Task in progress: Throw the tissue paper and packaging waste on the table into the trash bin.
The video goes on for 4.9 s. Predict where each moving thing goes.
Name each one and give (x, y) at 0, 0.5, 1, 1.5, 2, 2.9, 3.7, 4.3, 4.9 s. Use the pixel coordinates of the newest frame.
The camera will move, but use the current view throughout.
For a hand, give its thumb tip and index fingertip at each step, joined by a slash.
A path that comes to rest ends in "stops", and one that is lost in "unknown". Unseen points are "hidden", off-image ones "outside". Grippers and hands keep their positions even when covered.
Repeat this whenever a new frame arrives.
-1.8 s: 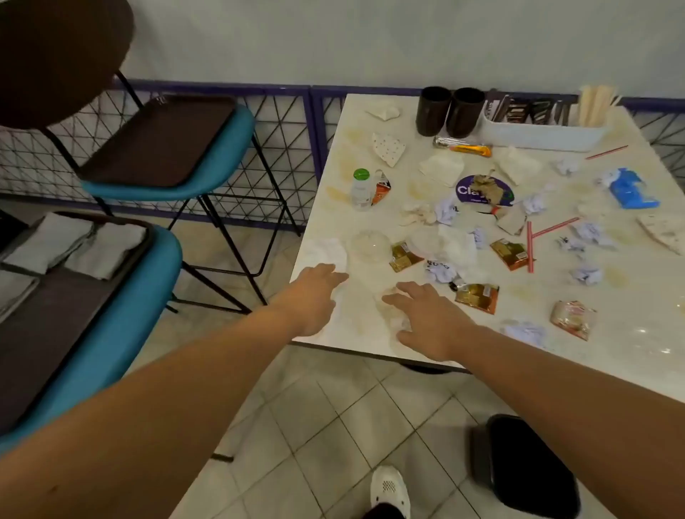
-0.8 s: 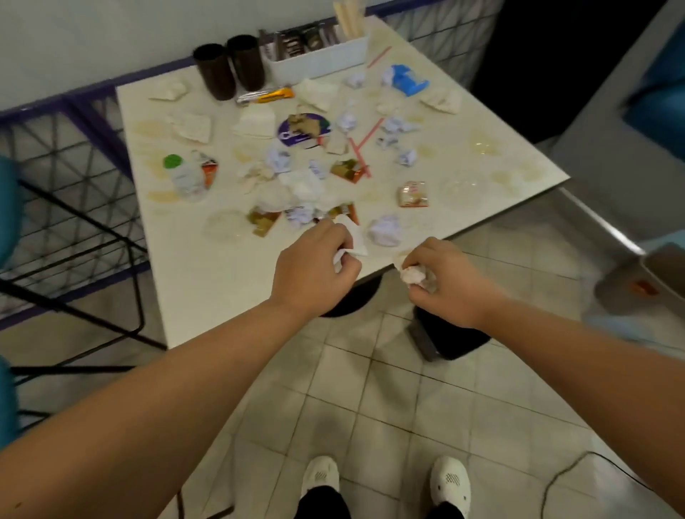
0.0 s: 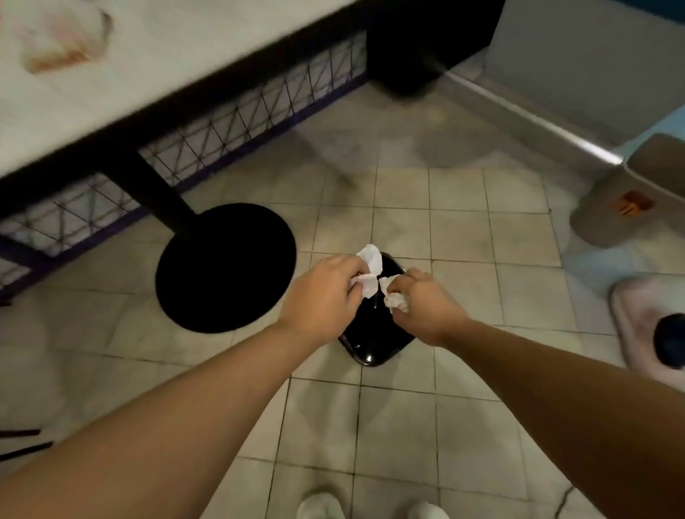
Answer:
flat white tissue: (368, 268) (371, 306) (368, 321) stops
crumpled off-white tissue: (395, 296) (378, 350) hidden hidden hidden hidden hidden hidden hidden
large crumpled paper ball: outside outside outside outside outside outside (449, 251) (380, 308) hidden
white napkin: outside outside outside outside outside outside (391, 177) (359, 281) hidden
left hand: (359, 281)/(367, 274) (373, 309)/(363, 291) (366, 266)/(362, 241) unknown
right hand: (395, 308)/(387, 289) (395, 322)/(393, 300) (399, 272)/(384, 253) outside outside outside (453, 265)/(432, 232) (382, 321)/(377, 296) (382, 294)/(371, 261)

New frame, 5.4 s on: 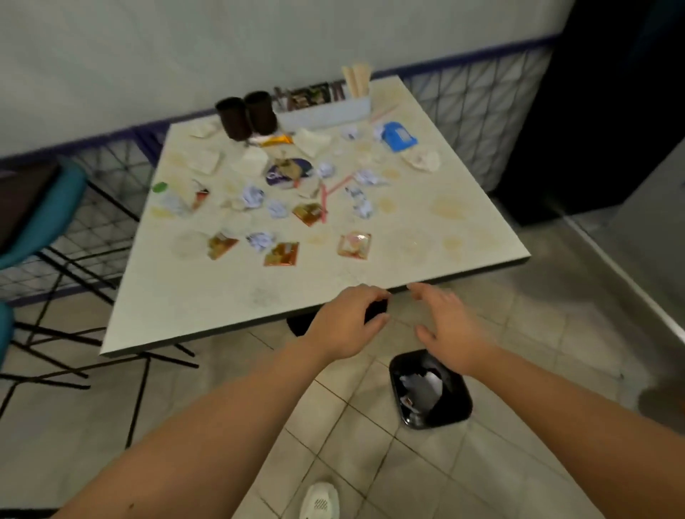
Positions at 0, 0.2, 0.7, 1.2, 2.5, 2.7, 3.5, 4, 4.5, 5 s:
crumpled printed paper: (260, 241) (260, 241) (260, 241) (270, 241) (260, 212) (262, 217) (398, 279) (424, 380) (418, 389) hidden
gold sachet: (281, 254) (281, 254) (281, 254) (279, 250) (294, 225) (289, 226) (439, 306) (459, 382) hidden hidden
gold and orange sachet: (308, 213) (308, 213) (308, 213) (308, 213) (296, 222) (291, 222) (444, 310) (462, 383) hidden hidden
small crumpled paper ball: (277, 210) (277, 210) (277, 210) (277, 210) (259, 199) (260, 208) (401, 255) hidden hidden hidden
left hand: (388, 311)/(388, 290) (317, 266)/(318, 248) (241, 245)/(244, 221) (264, 240)/(271, 229) (263, 210)/(266, 203) (264, 219)/(266, 211) (410, 285)/(413, 270) (429, 385)/(432, 374) (417, 398)/(421, 381) (436, 362)/(445, 352)
right hand: (417, 321)/(408, 281) (353, 279)/(344, 244) (261, 263)/(269, 230) (274, 258)/(275, 233) (296, 222)/(291, 219) (291, 219)/(287, 220) (429, 310)/(424, 293) (457, 381)/(453, 373) (429, 394)/(434, 371) (444, 370)/(443, 358)

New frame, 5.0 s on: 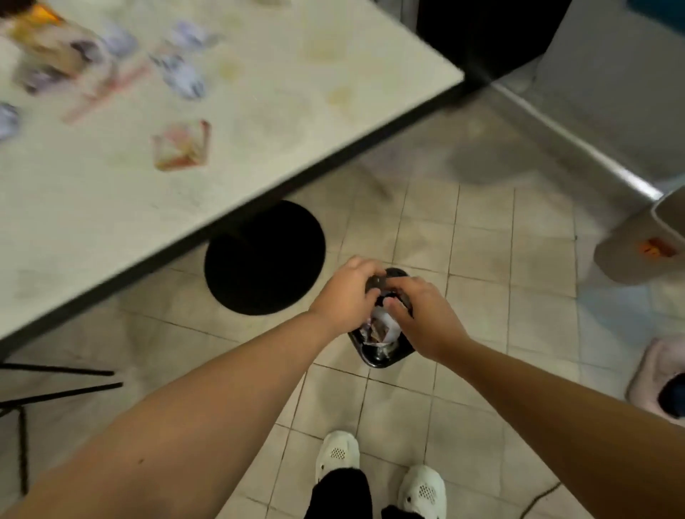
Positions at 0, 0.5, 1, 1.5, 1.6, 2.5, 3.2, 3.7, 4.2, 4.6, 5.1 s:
torn gold sachet: outside outside outside outside outside outside outside (353, 249) (382, 311) hidden hidden
crumpled paper ball: (5, 120) (5, 120) (5, 120) (5, 120) (5, 120) outside (134, 55) (460, 301) (429, 317) hidden hidden
stained cream tissue: outside outside outside outside outside outside (46, 71) (421, 307) (411, 320) hidden hidden
left hand: (376, 290)/(384, 273) outside outside outside outside outside outside (344, 253)/(358, 238) (383, 313)/(379, 308) (368, 312)/(366, 300) (355, 276)/(360, 255)
right hand: (386, 298)/(384, 281) (86, 156)/(110, 164) outside outside outside outside (54, 38)/(54, 21) (443, 302)/(436, 287) (423, 315)/(421, 306) (398, 329)/(392, 306) (386, 287)/(378, 271)

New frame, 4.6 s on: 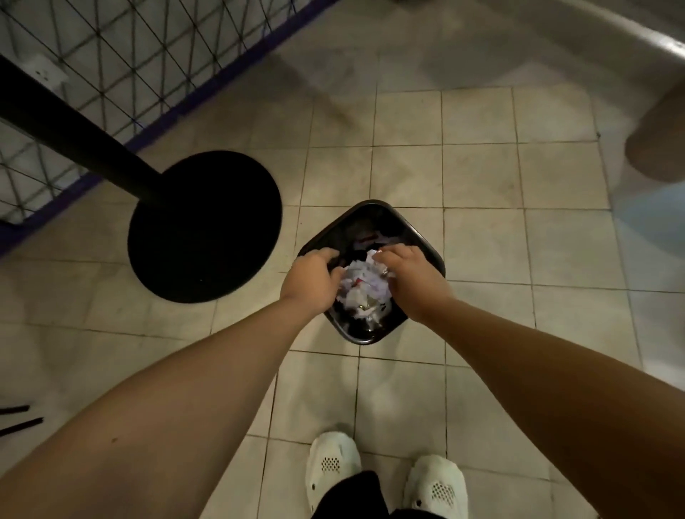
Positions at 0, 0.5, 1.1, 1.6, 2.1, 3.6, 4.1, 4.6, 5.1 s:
clear plastic lid: hidden hidden hidden hidden hidden (335, 179) (364, 279) hidden hidden
small translucent plastic lid: outside outside outside outside outside (489, 245) (384, 260) (392, 273) (400, 285)
left hand: (339, 266)/(334, 250) (202, 94)/(225, 49) unknown
right hand: (387, 284)/(373, 252) (305, 103)/(272, 65) unknown

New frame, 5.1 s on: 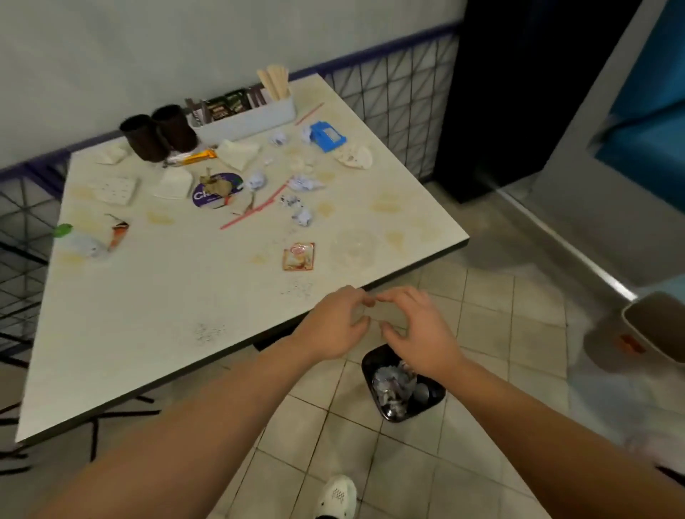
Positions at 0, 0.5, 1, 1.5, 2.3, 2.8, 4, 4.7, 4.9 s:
clear plastic dome lid: (352, 249) (352, 249) (353, 240) (325, 224) (302, 221) (305, 213) (434, 373) hidden hidden
creamer sachet: (299, 256) (299, 256) (306, 253) (266, 211) (239, 208) hidden hidden hidden hidden
torn white and red wrapper: (240, 202) (240, 202) (240, 202) (240, 202) (255, 221) (255, 199) (397, 362) hidden hidden
red straw: (245, 215) (245, 215) (245, 215) (245, 215) (265, 220) hidden (409, 362) hidden hidden
crumpled paper ball: (302, 216) (302, 216) (302, 216) (302, 216) (301, 218) (308, 190) (436, 365) (412, 372) hidden
left hand: (369, 315)/(374, 299) (296, 243)/(294, 223) (306, 249)/(303, 237) (270, 215)/(257, 220) (260, 221)/(256, 217) (252, 209)/(244, 206) (402, 377)/(397, 357) (394, 370)/(401, 360) (407, 360)/(415, 351)
right hand: (383, 323)/(375, 298) (330, 252)/(344, 220) (329, 262)/(353, 222) (310, 244)/(322, 208) (284, 223)/(298, 214) (296, 198)/(298, 189) (434, 363)/(428, 351) (415, 376)/(415, 359) (420, 362)/(418, 348)

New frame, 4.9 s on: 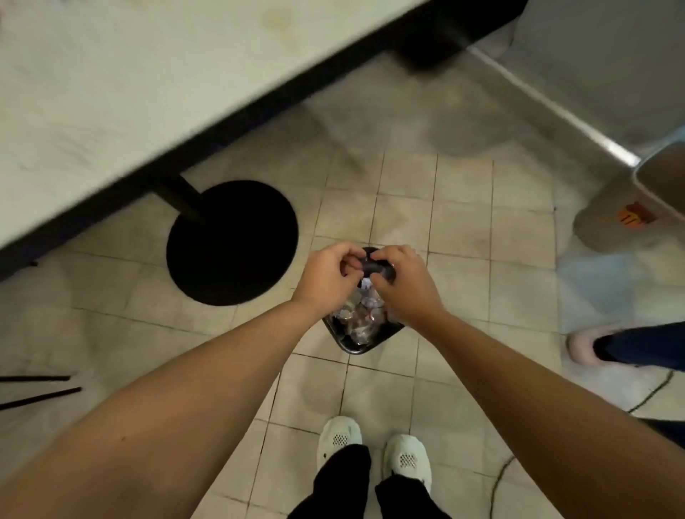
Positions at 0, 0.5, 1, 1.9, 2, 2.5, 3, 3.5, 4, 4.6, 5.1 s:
orange cone wrapper: outside outside outside outside outside outside outside outside outside outside (449, 142)
crumpled paper ball: outside outside outside outside outside outside outside outside outside outside (415, 103)
left hand: (356, 274)/(366, 260) (111, 29)/outside outside outside outside outside outside outside outside outside outside
right hand: (374, 274)/(371, 254) (209, 30)/outside outside outside outside outside outside outside outside outside (405, 97)/(434, 36)

